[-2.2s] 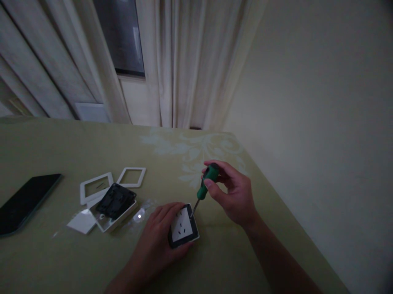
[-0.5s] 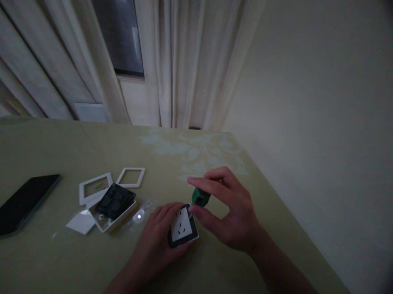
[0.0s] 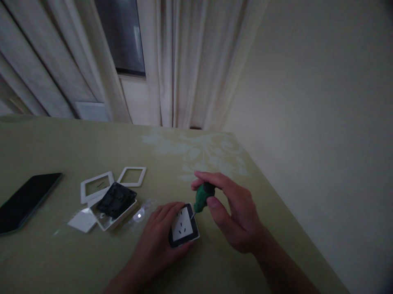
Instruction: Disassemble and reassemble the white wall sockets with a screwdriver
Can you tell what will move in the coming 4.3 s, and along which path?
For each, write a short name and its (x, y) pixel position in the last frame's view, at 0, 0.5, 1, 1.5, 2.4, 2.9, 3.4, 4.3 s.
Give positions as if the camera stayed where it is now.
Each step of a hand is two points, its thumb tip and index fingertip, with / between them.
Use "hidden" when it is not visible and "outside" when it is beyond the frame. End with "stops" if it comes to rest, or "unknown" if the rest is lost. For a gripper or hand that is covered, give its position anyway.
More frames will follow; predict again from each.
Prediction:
right hand: (207, 199)/(193, 177) (201, 198)/(191, 180) (203, 197)/(193, 172) (201, 202)/(191, 182) (204, 202)/(189, 180) (201, 203)/(190, 181) stops

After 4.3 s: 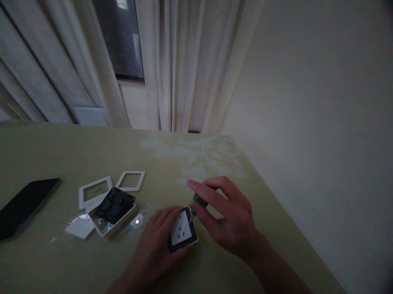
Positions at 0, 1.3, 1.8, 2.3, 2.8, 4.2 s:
right hand: (196, 203)/(186, 180) (200, 199)/(191, 175) (196, 204)/(186, 181) (194, 204)/(185, 180) (191, 205)/(186, 181) (188, 215)/(186, 192)

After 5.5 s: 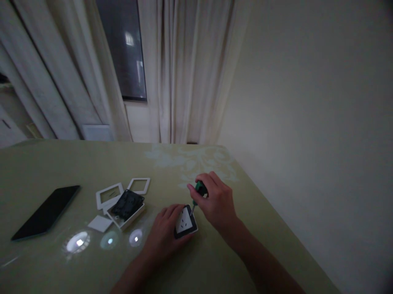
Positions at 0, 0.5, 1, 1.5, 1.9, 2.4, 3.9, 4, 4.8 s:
green-handled screwdriver: (197, 196) (218, 201) (209, 191) (207, 193) (208, 192) (206, 193) (206, 194) (205, 195) (199, 202)
white five-hole socket with dark rim: (185, 222) (184, 222) (189, 227) stops
thin white square frame: (139, 185) (139, 185) (139, 185) (139, 185) (139, 183) hidden (193, 229) stops
left hand: (187, 231)/(187, 206) (188, 227)/(185, 205) (188, 233)/(189, 208) (189, 216)/(188, 200) (161, 187)/(159, 181) unknown
right hand: (190, 185)/(193, 185) (228, 187)/(222, 185) (214, 190)/(212, 187) (207, 194)/(206, 193) (207, 193)/(206, 195) (206, 193)/(205, 196) (208, 198)/(204, 200) (208, 198)/(204, 200) (199, 210)/(199, 209)

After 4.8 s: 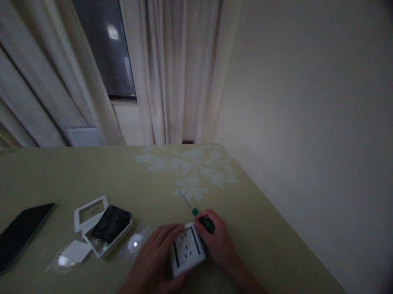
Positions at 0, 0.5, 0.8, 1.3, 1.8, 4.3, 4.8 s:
thin white square frame: (187, 249) (189, 249) (183, 240) (188, 247) (183, 242) (154, 213) (154, 213)
left hand: (179, 266)/(185, 228) (182, 269)/(187, 229) (183, 252)/(179, 221) (185, 265)/(184, 222) (183, 261)/(181, 220) (90, 198)/(84, 198) (91, 204)/(86, 200)
right hand: (197, 222)/(197, 221) (198, 220)/(194, 220) (196, 222)/(194, 220) (191, 224)/(196, 218) (193, 222)/(196, 219) (199, 216)/(197, 215) (199, 214)/(198, 214)

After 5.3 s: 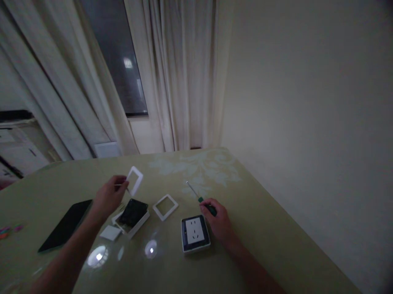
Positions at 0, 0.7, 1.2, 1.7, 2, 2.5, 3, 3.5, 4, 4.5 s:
green-handled screwdriver: (201, 200) (200, 204) (201, 207) (199, 208) (199, 206) (202, 205) (204, 202) (239, 186) (243, 188) (208, 200)
white five-hole socket with dark rim: (195, 233) (195, 233) (195, 233) (195, 234) (195, 233) (196, 231) (197, 231) (220, 200) (231, 184) (231, 184)
wide white socket cover frame: (146, 213) (198, 228) (196, 234) (196, 234) (196, 234) (196, 231) (197, 231) (220, 200) (231, 183) (231, 183)
right hand: (201, 204)/(201, 206) (198, 215)/(200, 211) (199, 216)/(199, 216) (198, 216)/(197, 217) (199, 213)/(197, 215) (203, 208)/(202, 212) (204, 205)/(202, 208) (237, 191)/(235, 189) (240, 192)/(237, 190) (208, 205)/(208, 207)

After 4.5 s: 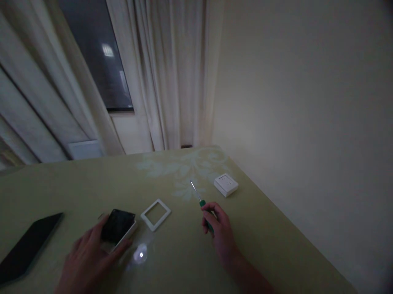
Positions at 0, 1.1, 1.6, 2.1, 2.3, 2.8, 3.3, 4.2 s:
green-handled screwdriver: (203, 204) (185, 222) (181, 232) (179, 246) (178, 246) (185, 220) (188, 219) (188, 224)
black switch module: (118, 226) (169, 245) (173, 253) (173, 260) (171, 258) (169, 254) (173, 255) (177, 262)
white socket back box: (119, 238) (163, 266) (168, 270) (172, 275) (172, 274) (170, 272) (173, 274) (178, 271)
left hand: (121, 234)/(107, 217) (166, 272)/(161, 229) (168, 281)/(163, 230) (164, 293)/(161, 236) (163, 289)/(159, 237) (161, 279)/(155, 232) (164, 284)/(161, 233) outside/(170, 242)
right hand: (203, 211)/(203, 212) (174, 261)/(178, 232) (176, 271)/(175, 250) (185, 262)/(176, 262) (186, 258)/(176, 261) (178, 284)/(179, 227) (183, 290)/(182, 229) (189, 293)/(183, 236)

